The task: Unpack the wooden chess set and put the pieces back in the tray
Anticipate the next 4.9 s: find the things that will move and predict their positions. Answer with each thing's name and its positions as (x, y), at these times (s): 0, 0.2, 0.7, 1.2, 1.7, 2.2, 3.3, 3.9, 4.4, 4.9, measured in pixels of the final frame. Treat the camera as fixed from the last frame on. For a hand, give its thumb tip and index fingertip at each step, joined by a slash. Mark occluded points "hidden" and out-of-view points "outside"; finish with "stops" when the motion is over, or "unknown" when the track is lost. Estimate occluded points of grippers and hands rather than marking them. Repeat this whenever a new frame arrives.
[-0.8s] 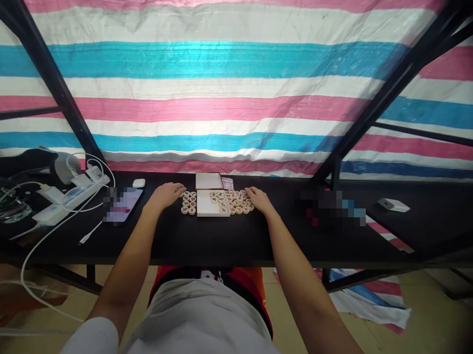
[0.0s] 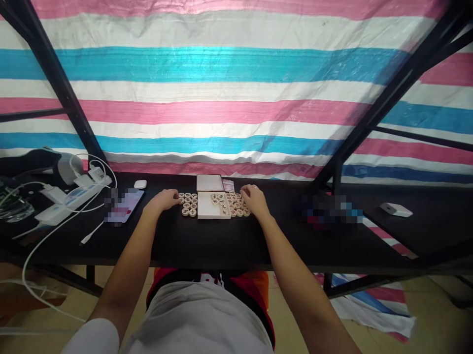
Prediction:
round wooden chess piece: (221, 198) (219, 198) (223, 196) (248, 192) (253, 197) (252, 198) hidden hidden hidden hidden
round wooden chess piece: (216, 203) (216, 203) (216, 203) (212, 207) (175, 200) (179, 207) (183, 210) hidden hidden hidden
round wooden chess piece: hidden hidden hidden hidden hidden (222, 203) (222, 203) (221, 205) (212, 207) (212, 207)
left hand: (180, 201)/(178, 200) (178, 196)/(180, 192) (200, 199)/(203, 197) (214, 210)/(213, 210) (179, 200)/(175, 199) (179, 210)/(175, 208) (184, 212)/(183, 214) (195, 198)/(195, 200) (213, 210)/(216, 207) (213, 212)/(216, 209)
right hand: (241, 191)/(239, 192) (219, 200)/(216, 200) (230, 198)/(220, 195) (250, 192)/(244, 189) (254, 195)/(251, 193) (254, 197)/(252, 195) (244, 194)/(240, 193) (230, 205)/(218, 207) (234, 200)/(220, 199) (223, 204)/(220, 204)

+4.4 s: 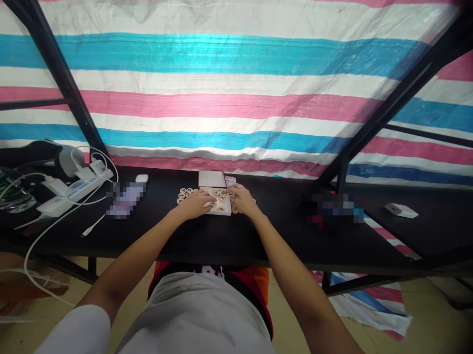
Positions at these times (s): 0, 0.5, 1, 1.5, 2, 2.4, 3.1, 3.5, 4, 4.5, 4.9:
round wooden chess piece: (214, 203) (213, 202) (177, 202) (179, 206) stops
round wooden chess piece: hidden hidden hidden hidden hidden hidden hidden (221, 194) (225, 193) (198, 186) (177, 192)
left hand: (214, 205)/(217, 202) (215, 207)/(217, 205) (180, 204)/(177, 201) (182, 211)/(177, 202) (182, 210)/(179, 201) (187, 183)/(178, 192) (193, 185)/(183, 194) (194, 186)/(183, 196) (200, 186)/(198, 183) (196, 189)/(197, 189) (177, 190)/(176, 191)
right hand: (236, 196)/(222, 195) (225, 199)/(222, 199) (226, 199)/(223, 198) (226, 199)/(221, 196) (223, 202)/(222, 199) (222, 202)/(220, 201) (223, 202)/(218, 199) (223, 202)/(218, 199) (223, 197)/(221, 185) (217, 198)/(214, 188) (223, 199)/(217, 195)

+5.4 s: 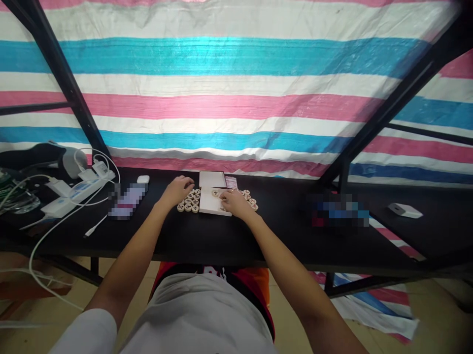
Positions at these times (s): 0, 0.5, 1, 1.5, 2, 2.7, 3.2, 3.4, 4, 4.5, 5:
round wooden chess piece: (223, 200) (215, 194) (198, 188) (176, 196) stops
round wooden chess piece: (223, 209) (223, 209) (223, 209) (224, 207) (223, 204) (213, 197) (167, 202) (171, 202) (175, 202) stops
round wooden chess piece: (215, 194) (215, 194) (215, 194) (215, 194) (215, 194) (215, 194) (215, 194) (213, 195) (217, 195) (197, 191) (168, 207)
left hand: (193, 186)/(194, 185) (216, 198)/(217, 197) (198, 191)/(197, 190) (177, 196)/(174, 196) (178, 185)/(177, 187) (216, 198)/(215, 197) (172, 202)/(171, 200) (175, 204)/(171, 200) (191, 187)/(188, 189) (200, 196)/(199, 194) (173, 208)/(166, 200)
right hand: (225, 202)/(220, 198) (218, 200)/(213, 188) (221, 198)/(218, 195) (224, 208)/(225, 205) (222, 209)/(221, 204) (216, 204)/(213, 193) (222, 197)/(217, 196) (215, 199)/(209, 198) (218, 200)/(212, 194) (221, 196)/(219, 188) (243, 190)/(240, 189)

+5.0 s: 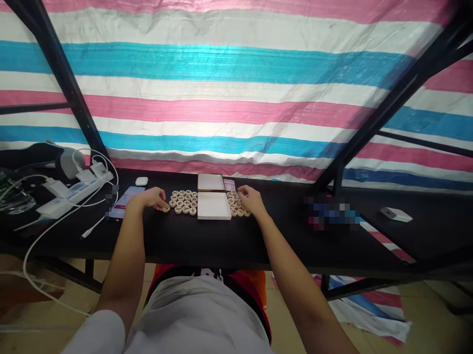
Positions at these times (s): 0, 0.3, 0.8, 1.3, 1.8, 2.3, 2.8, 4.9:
left hand: (171, 210)/(164, 202) (173, 204)/(164, 201) (196, 191)/(195, 189) (194, 188)/(193, 187) (196, 190)/(195, 188) (201, 195)/(201, 193) (201, 196)/(201, 195) (202, 189)/(203, 186)

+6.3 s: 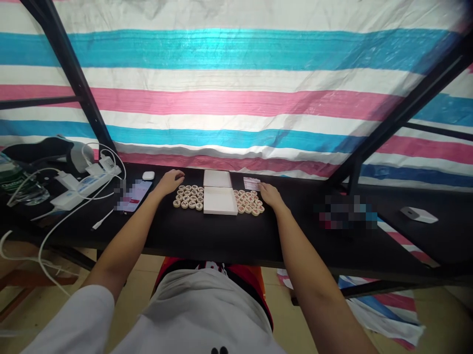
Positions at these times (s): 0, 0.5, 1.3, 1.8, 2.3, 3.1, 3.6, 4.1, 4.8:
folded pink-and-white paper chessboard: (252, 184) (251, 183) (240, 183) (240, 183) (240, 183) (240, 183) (240, 183) (240, 183) (248, 183)
left hand: (183, 178)/(185, 177) (193, 181)/(195, 183) (195, 180)/(196, 185) (196, 180)/(196, 185) (193, 181)/(194, 183) (192, 182)/(194, 183) stops
right hand: (259, 185)/(256, 185) (257, 178)/(252, 178) (251, 187)/(244, 186) (254, 185)/(247, 184) (251, 187)/(246, 187) (255, 191)/(247, 188) (254, 190)/(246, 188) (256, 190)/(246, 187) (262, 185)/(261, 190)

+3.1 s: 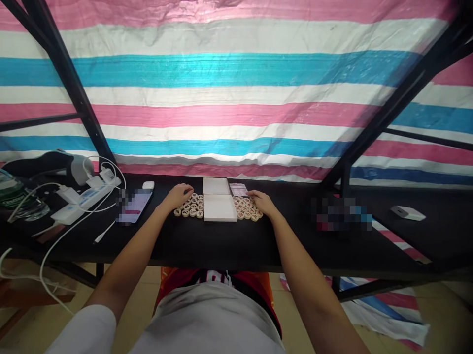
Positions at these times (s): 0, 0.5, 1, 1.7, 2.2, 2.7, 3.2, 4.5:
folded pink-and-white paper chessboard: (238, 190) (238, 190) (238, 190) (247, 188) (262, 192) (267, 194) (266, 189) (222, 195)
left hand: (192, 190)/(195, 191) (189, 189)/(192, 189) (190, 190)/(192, 189) (191, 192)/(192, 191) (192, 192)/(194, 191) (189, 191)/(190, 189) (193, 191)/(196, 189) (215, 196)/(214, 201)
right hand: (254, 196)/(246, 194) (253, 195)/(245, 194) (254, 195)/(245, 193) (260, 190)/(259, 195) (267, 195)/(265, 193) (269, 196)/(274, 188) (270, 188)/(276, 179) (227, 199)/(224, 197)

